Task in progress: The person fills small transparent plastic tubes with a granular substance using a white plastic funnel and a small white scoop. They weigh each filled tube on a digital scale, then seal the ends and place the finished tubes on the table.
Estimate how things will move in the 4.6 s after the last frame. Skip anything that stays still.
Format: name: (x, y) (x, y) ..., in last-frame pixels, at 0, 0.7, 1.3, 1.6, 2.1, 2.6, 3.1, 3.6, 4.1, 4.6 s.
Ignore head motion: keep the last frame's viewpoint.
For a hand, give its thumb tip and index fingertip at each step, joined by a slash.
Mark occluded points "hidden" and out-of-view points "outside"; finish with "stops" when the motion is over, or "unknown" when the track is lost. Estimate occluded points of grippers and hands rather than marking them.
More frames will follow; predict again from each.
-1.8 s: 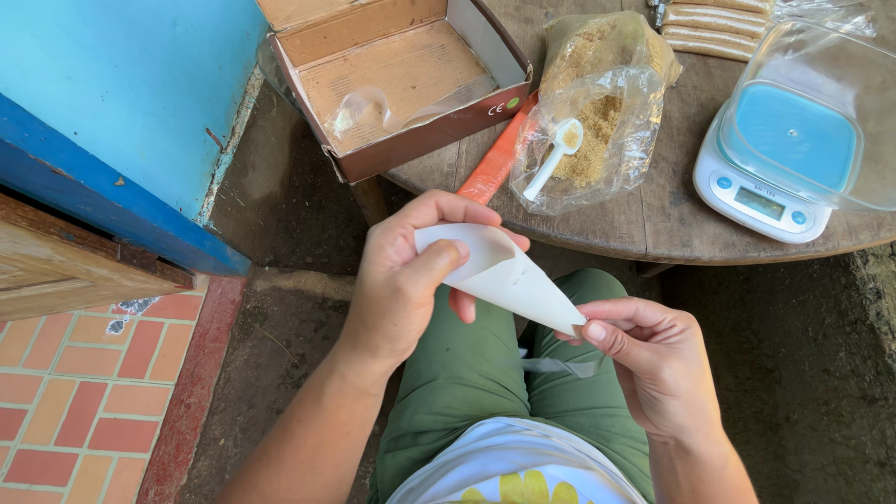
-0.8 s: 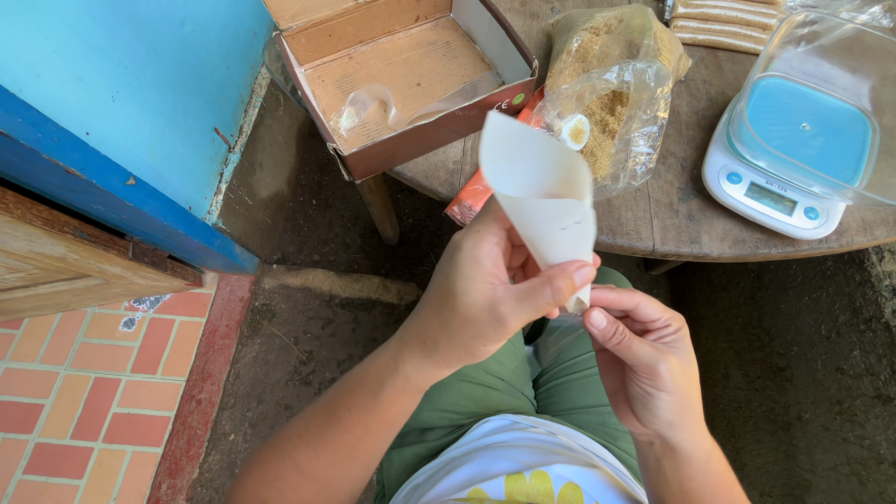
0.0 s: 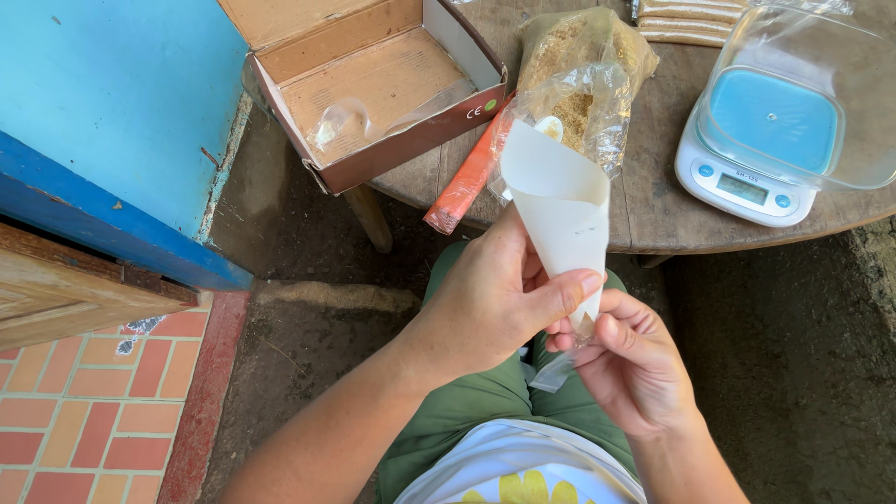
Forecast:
white cone funnel: (563, 217) (590, 230) (592, 226) (573, 230) (563, 215) (571, 227) (570, 230) (599, 223) (675, 164) (680, 91)
clear plastic tube: (557, 368) (556, 372) (538, 373) (541, 365) (555, 357) (539, 363) (537, 363) (551, 351) (580, 328) (620, 237)
left hand: (588, 281)/(583, 230) (605, 307)/(608, 275) (602, 318)/(608, 280) (605, 284)/(590, 168) (603, 262)/(593, 213) (600, 272)/(601, 228) (599, 274)/(595, 227) (598, 268)/(585, 184) (543, 198)/(507, 187) (531, 174)/(509, 169)
right hand: (611, 323)/(577, 311) (614, 332)/(582, 312) (602, 320)/(578, 306) (591, 322)/(571, 302) (601, 319)/(576, 304) (594, 325)/(574, 307) (582, 338)/(572, 306) (598, 313)/(595, 293) (655, 256)/(656, 237) (658, 179)/(664, 164)

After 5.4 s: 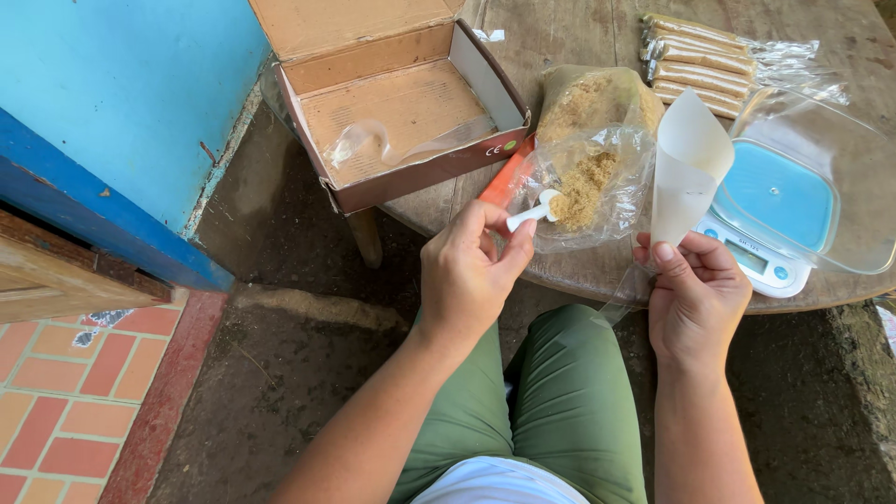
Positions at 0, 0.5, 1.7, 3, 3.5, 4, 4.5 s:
white cone funnel: (687, 165) (699, 178) (616, 291) (659, 288) (685, 276) (747, 235) (780, 227)
clear plastic tube: (623, 297) (613, 301) (593, 379) (598, 387) (586, 382) (625, 346) (641, 342)
small white scoop: (535, 211) (551, 214) (559, 236) (572, 223) (568, 218) stops
left hand: (532, 227)/(506, 228) (559, 230)/(551, 215) (468, 223)/(483, 213) (501, 232)/(512, 213) (558, 253)/(565, 228) (635, 354)/(622, 328) (645, 360)/(633, 352)
right hand: (663, 246)/(672, 232) (666, 260)/(674, 247) (632, 358)/(632, 339) (649, 359)/(647, 343) (657, 355)/(648, 339) (684, 332)/(674, 307) (701, 315)/(692, 295)

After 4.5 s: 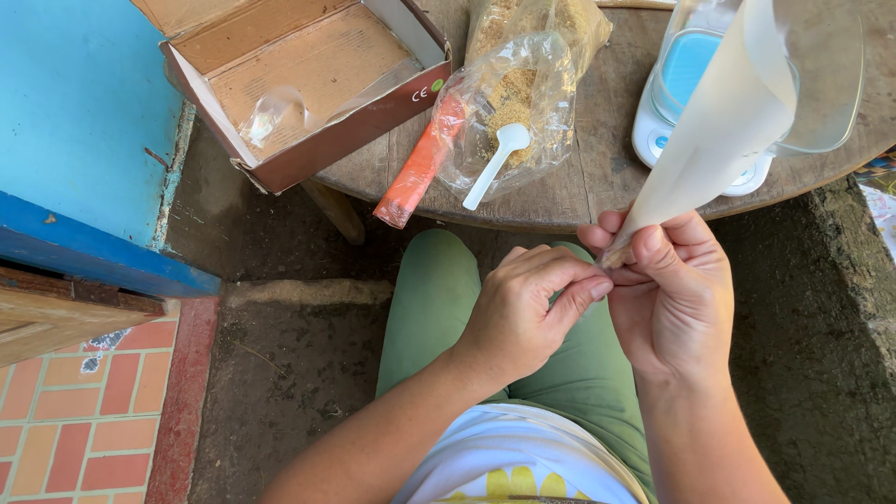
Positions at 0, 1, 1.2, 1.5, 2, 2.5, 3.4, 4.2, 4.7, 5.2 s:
white cone funnel: (721, 119) (662, 141) (667, 135) (753, 108) (769, 97) (810, 87) (720, 133) (818, 115) (797, 107) (824, 110)
clear plastic tube: (599, 272) (553, 294) (575, 280) (599, 255) (623, 243) (607, 242) (583, 297) (617, 251) (598, 273) (609, 261)
left hand: (606, 289)/(594, 283) (642, 226)/(625, 191) (644, 230)/(632, 182) (622, 251)/(600, 196) (617, 257)/(602, 252) (548, 291)/(543, 290) (597, 275)/(615, 278) (550, 296)/(555, 306) (563, 298)/(580, 284) (552, 306)/(553, 314)
right hand: (654, 231)/(644, 212) (613, 253)/(610, 223) (615, 249)/(614, 225) (655, 224)/(660, 208) (665, 212)/(673, 204) (713, 180)/(705, 174) (651, 236)/(639, 232) (755, 183)/(745, 176) (710, 209)/(703, 202) (736, 203)/(730, 193)

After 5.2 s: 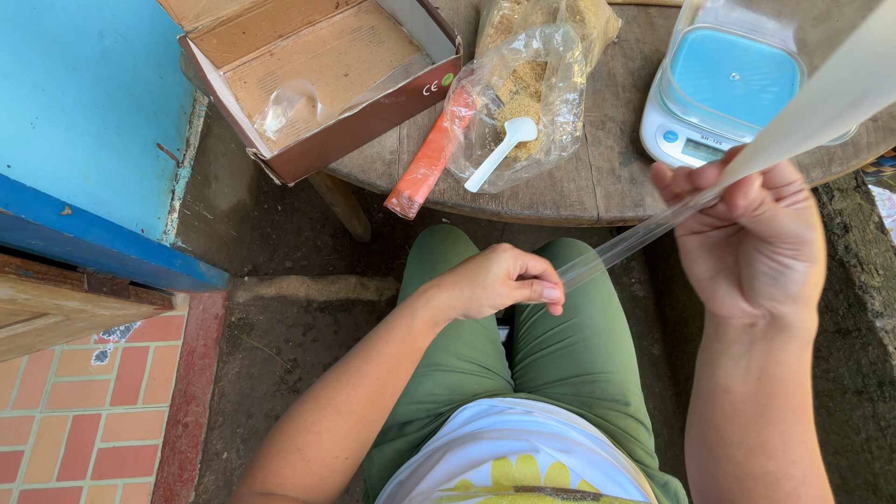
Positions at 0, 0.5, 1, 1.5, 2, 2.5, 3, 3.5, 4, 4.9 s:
white cone funnel: (833, 95) (857, 97) (737, 92) (710, 113) (672, 140) (653, 150) (627, 169) (581, 211) (615, 232) (643, 193)
clear plastic tube: (616, 249) (620, 246) (605, 248) (592, 259) (578, 270) (571, 272) (575, 288) (575, 296) (575, 327) (592, 303)
small white scoop: (503, 151) (503, 151) (510, 140) (506, 136) (494, 123) (504, 133) (466, 137) (484, 143) (564, 213) (483, 155)
left hand: (558, 295)/(559, 304) (542, 300)/(542, 300) (492, 194)/(496, 150) (471, 168)/(472, 147) (501, 149)/(475, 146) (489, 141)/(467, 165) (407, 136)/(404, 168) (384, 128)/(379, 151) (510, 227)/(483, 209) (473, 165)/(446, 169)
right hand: (744, 189)/(738, 179) (780, 171)/(768, 168) (672, 202)/(672, 180) (658, 210)/(661, 190) (635, 225)/(633, 208) (625, 233)/(623, 218) (613, 247)/(612, 230) (605, 274)/(602, 255) (622, 297)/(612, 275) (638, 269)/(636, 250)

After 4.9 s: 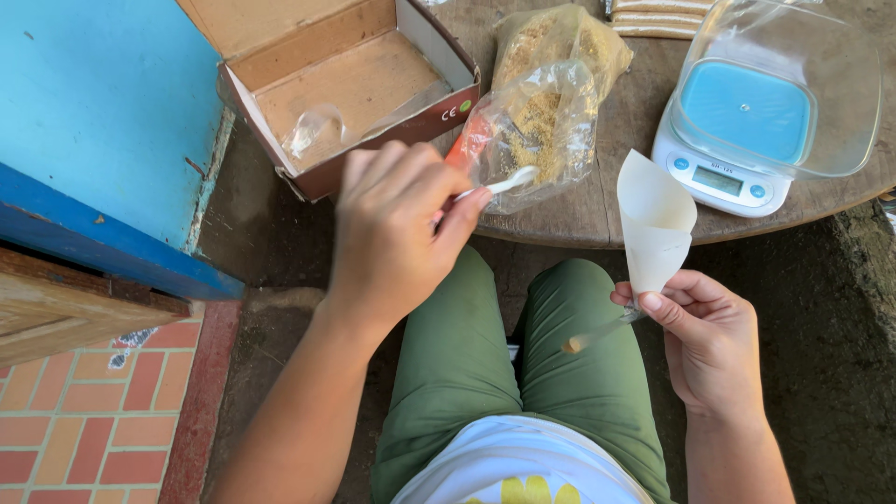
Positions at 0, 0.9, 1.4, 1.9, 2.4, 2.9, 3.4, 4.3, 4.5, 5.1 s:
white cone funnel: (654, 221) (658, 218) (659, 215) (664, 212) (664, 210) (666, 196) (689, 193) (745, 202) (745, 197) (717, 194)
clear plastic tube: (602, 329) (598, 327) (599, 331) (601, 324) (597, 326) (590, 318) hidden hidden hidden (592, 311)
small white scoop: (497, 186) (508, 129) (507, 125) (522, 141) (530, 166) (523, 169) stops
left hand: (486, 195)/(461, 199) (519, 159)/(508, 162) (520, 150)/(516, 153) (528, 182)/(510, 188) (530, 187)/(506, 212) (514, 187)/(476, 160) (670, 278)/(645, 244) (700, 273)/(679, 243) (696, 280)/(681, 240) (571, 212)/(543, 191)
right hand: (648, 296)/(646, 277) (646, 293)/(642, 276) (646, 291)/(642, 274) (649, 289)/(646, 273) (645, 288)/(642, 271) (642, 283)/(641, 264) (647, 285)/(646, 249) (661, 283)/(660, 260) (666, 283)/(665, 254) (649, 281)/(648, 259)

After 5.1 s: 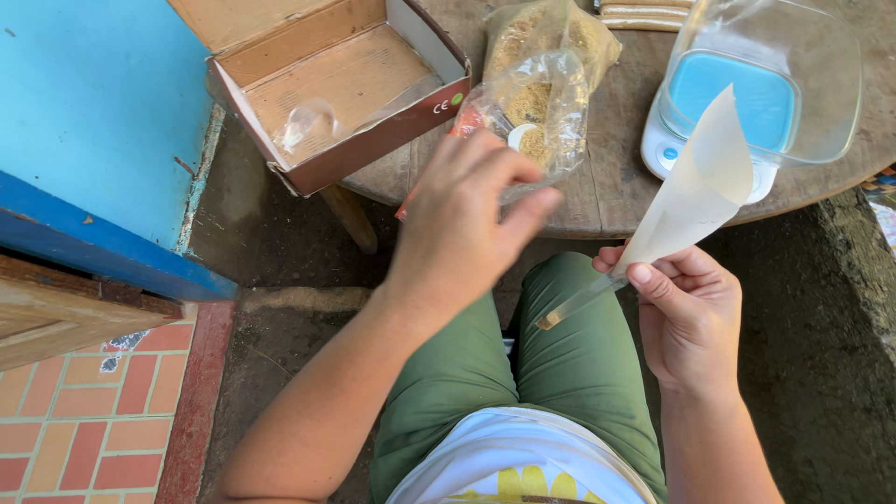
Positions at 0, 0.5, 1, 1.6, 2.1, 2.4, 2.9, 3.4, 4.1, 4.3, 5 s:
white cone funnel: (700, 182) (673, 188) (671, 193) (623, 208) (575, 252) (607, 251) (638, 225) (646, 216) (642, 207) (641, 206) (678, 204)
clear plastic tube: (580, 301) (564, 306) (567, 305) (578, 312) (561, 327) (569, 342) (584, 318) (582, 326) (574, 317) (574, 320) hidden
small white scoop: (515, 141) (503, 158) (494, 156) (457, 168) (501, 211) (587, 253) (478, 148) (494, 165) (507, 175) stops
left hand: (557, 201)/(528, 181) (515, 175)/(506, 155) (514, 168)/(501, 150) (419, 166)/(426, 158) (476, 196)/(485, 191) (540, 278)/(555, 255) (454, 169)/(452, 153) (503, 191)/(497, 178) (514, 198)/(502, 172) (537, 215)/(524, 183) (666, 270)/(647, 240)
right hand: (636, 269)/(634, 248) (622, 271)/(617, 250) (619, 274)/(615, 254) (609, 281)/(610, 262) (591, 311)/(585, 296) (606, 317)/(599, 302) (623, 295)/(620, 280) (624, 293)/(621, 273) (617, 286)/(614, 267) (616, 287)/(612, 265) (637, 284)/(633, 257)

